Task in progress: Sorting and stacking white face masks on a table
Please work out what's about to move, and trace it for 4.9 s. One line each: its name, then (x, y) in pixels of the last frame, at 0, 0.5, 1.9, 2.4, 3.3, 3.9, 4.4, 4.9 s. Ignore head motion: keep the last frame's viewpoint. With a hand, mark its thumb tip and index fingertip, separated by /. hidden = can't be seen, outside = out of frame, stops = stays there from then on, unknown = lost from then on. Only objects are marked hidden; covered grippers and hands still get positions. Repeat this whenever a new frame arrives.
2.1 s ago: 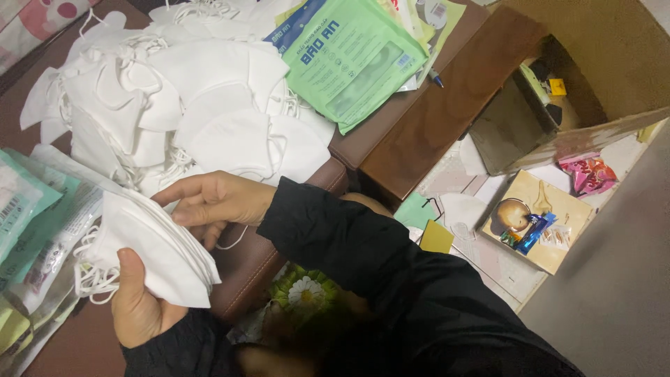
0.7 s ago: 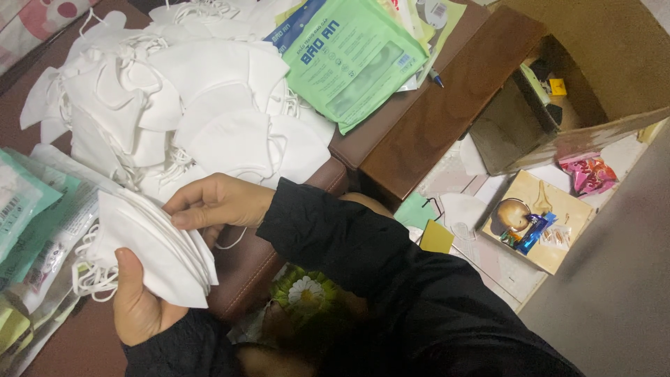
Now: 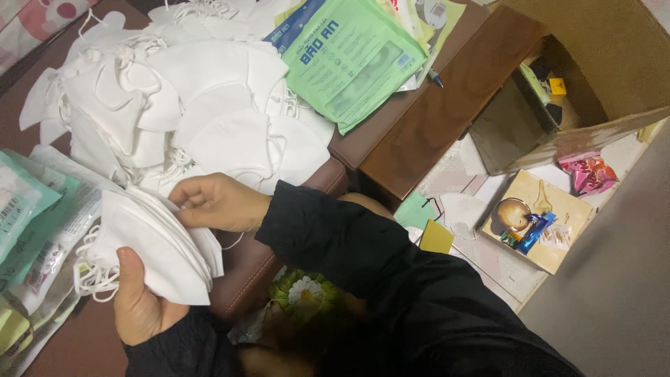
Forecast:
left hand: (125, 251)/(125, 221) (123, 251)/(125, 212) (118, 252)/(131, 208) (120, 250)/(130, 211) (119, 253)/(125, 211) (122, 251)/(130, 210) (119, 252)/(131, 207) (116, 246)/(141, 212)
right hand: (171, 218)/(166, 214) (171, 214)/(154, 213) (171, 223)/(151, 212) (173, 225)/(140, 191) (172, 225)/(148, 214) (173, 230)/(150, 215) (173, 224)/(150, 214) (180, 220)/(159, 208)

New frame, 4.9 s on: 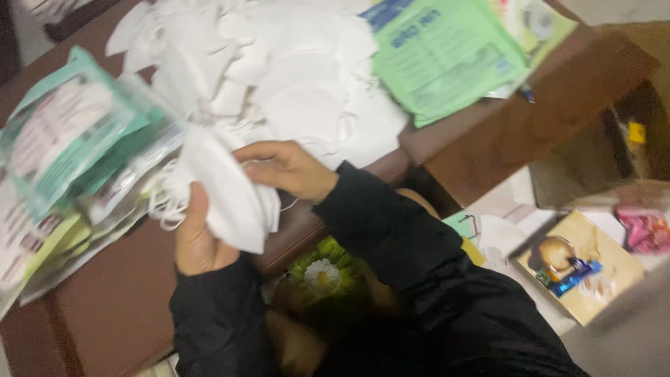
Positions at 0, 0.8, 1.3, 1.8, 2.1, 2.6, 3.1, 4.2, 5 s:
stack of white face masks: (222, 191) (227, 188) (227, 188) (226, 188) (226, 188) (225, 187) (234, 171) (228, 157) (237, 181)
left hand: (188, 180)/(212, 154) (201, 181)/(213, 158) (202, 180)/(216, 159) (201, 181)/(214, 162) (203, 179)/(216, 160) (203, 178)/(210, 162) (237, 189)/(174, 165) (228, 186)/(183, 165) (245, 198)/(225, 175)
right hand: (247, 171)/(230, 154) (254, 174)/(235, 151) (255, 174)/(236, 150) (258, 168)/(236, 145) (255, 171)/(236, 145) (245, 181)/(226, 141) (262, 167)/(248, 129) (256, 161)/(255, 144) (253, 187)/(244, 149)

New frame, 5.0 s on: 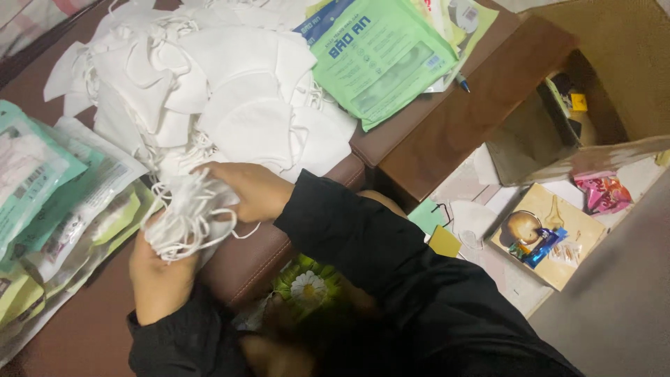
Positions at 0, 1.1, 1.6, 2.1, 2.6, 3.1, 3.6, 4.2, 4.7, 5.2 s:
stack of white face masks: (191, 215) (188, 166) (187, 171) (194, 164) (198, 148) (198, 156) (222, 160) (245, 165) (230, 178) (215, 191)
green Bao An 9A bag: (318, 23) (318, 23) (318, 23) (318, 23) (318, 23) (357, 24) (140, 207) (148, 259) (230, 8) (398, 8)
green Bao An 9A bag: (381, 60) (381, 60) (381, 60) (381, 60) (381, 60) (374, 21) (184, 205) (235, 268) (242, 4) (312, 67)
left hand: (201, 231)/(177, 211) (151, 236)/(57, 250) unknown
right hand: (208, 217)/(193, 181) (196, 163)/(203, 150) (193, 165)/(200, 154) (202, 161)/(209, 148) (219, 147)/(214, 125) (234, 144)/(229, 128) (249, 162)/(251, 148) (246, 164)/(255, 152) (253, 170)/(253, 154) (280, 149)/(286, 135)

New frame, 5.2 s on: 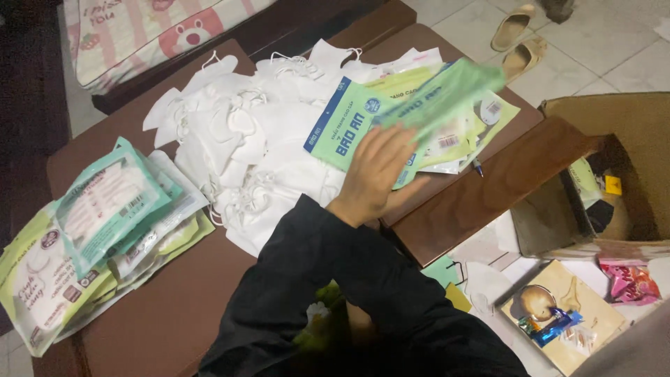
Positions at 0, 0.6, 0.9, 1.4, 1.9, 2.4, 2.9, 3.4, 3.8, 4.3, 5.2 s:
stack of white face masks: (262, 215) (290, 208) (293, 206) (301, 210) (300, 214) (297, 214) (295, 214) (298, 227) (271, 314) (284, 308) (266, 284)
green Bao An 9A bag: (440, 96) (191, 275) (191, 302) (196, 300) (200, 294) (189, 298) (189, 291) (199, 287) (212, 277) (201, 281) (203, 292)
left hand: (425, 171)/(414, 142) (171, 326)/(149, 323) (185, 333)/(162, 333) (271, 306)/(232, 287) (264, 317)/(237, 287) (232, 291)/(215, 269) (240, 282)/(216, 268) (243, 284)/(234, 270) (246, 296)/(244, 272) (218, 310)/(214, 285) (242, 295)/(231, 276)
right hand: (322, 188)/(329, 175) (291, 218)/(301, 205) (292, 216)/(303, 201) (303, 215)/(312, 194) (300, 219)/(308, 197) (297, 221)/(306, 198) (296, 221)/(303, 199) (298, 238)/(297, 212) (276, 300)/(240, 287) (278, 295)/(265, 283) (258, 278)/(257, 257)

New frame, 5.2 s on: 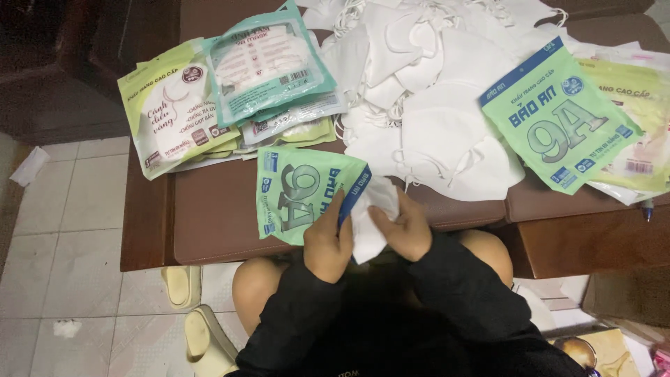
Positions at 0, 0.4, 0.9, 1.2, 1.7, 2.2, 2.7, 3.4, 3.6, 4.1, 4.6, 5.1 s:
green Bao An 9A bag: (309, 195) (323, 187) (347, 206) (363, 249) (341, 216) (342, 224) (120, 142) (179, 101) (179, 101) (180, 103) (184, 86) (187, 67)
pile of yellow-green mask packets: (175, 109) (175, 109) (175, 109) (175, 109) (175, 109) (175, 109) (175, 109) (175, 109) (175, 109) (183, 165) (193, 148) (199, 129)
pile of teal and clear mask packets: (272, 73) (272, 73) (272, 73) (272, 73) (272, 73) (272, 73) (272, 73) (272, 73) (272, 73) (289, 75) (291, 73) (291, 55)
left hand: (345, 217)/(342, 193) (360, 224)/(361, 200) (397, 248)/(394, 226) (354, 242)/(331, 189) (299, 207)/(306, 207) (302, 222)/(302, 209) (102, 144)/(99, 141) (133, 111)/(66, 96) (130, 191)/(92, 194) (123, 157)/(163, 150) (145, 122)/(170, 131) (146, 100)/(173, 114)
right hand: (368, 208)/(372, 188) (361, 205)/(360, 185) (362, 211)/(359, 198) (367, 194)/(365, 183) (400, 174)/(404, 140) (358, 169)/(355, 184) (327, 210)/(321, 202) (332, 181)/(340, 146) (326, 157)/(351, 110) (325, 123)/(333, 125) (301, 105)/(322, 103) (293, 89)/(321, 88)

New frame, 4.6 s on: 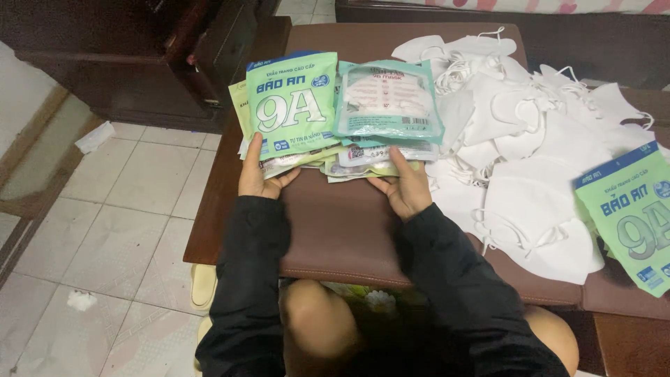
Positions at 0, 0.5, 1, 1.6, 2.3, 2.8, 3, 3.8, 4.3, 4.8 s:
green Bao An 9A bag: (293, 105) (296, 89) (294, 84) stops
pile of yellow-green mask packets: (291, 159) (293, 143) (293, 136) (294, 129) stops
pile of teal and clear mask packets: (386, 113) (385, 98) stops
single white face mask: hidden hidden hidden hidden hidden hidden hidden (511, 174) (454, 204) (440, 205)
left hand: (258, 127)/(264, 139) (260, 109)/(267, 124) (253, 106)/(261, 122) (286, 158)/(283, 163) (409, 190)/(412, 184) (412, 194)/(415, 189) (419, 195)/(422, 190) (444, 199)/(442, 193) (445, 202)/(426, 170) (425, 202)/(425, 174)
right hand: (391, 143)/(403, 145) (383, 127)/(402, 131) (390, 129)/(407, 131) (396, 182)/(408, 162) (474, 188)/(477, 180) (532, 205)/(557, 185) (524, 211)/(564, 179) (529, 182)/(540, 149) (476, 185)/(497, 161) (457, 190)/(468, 169)

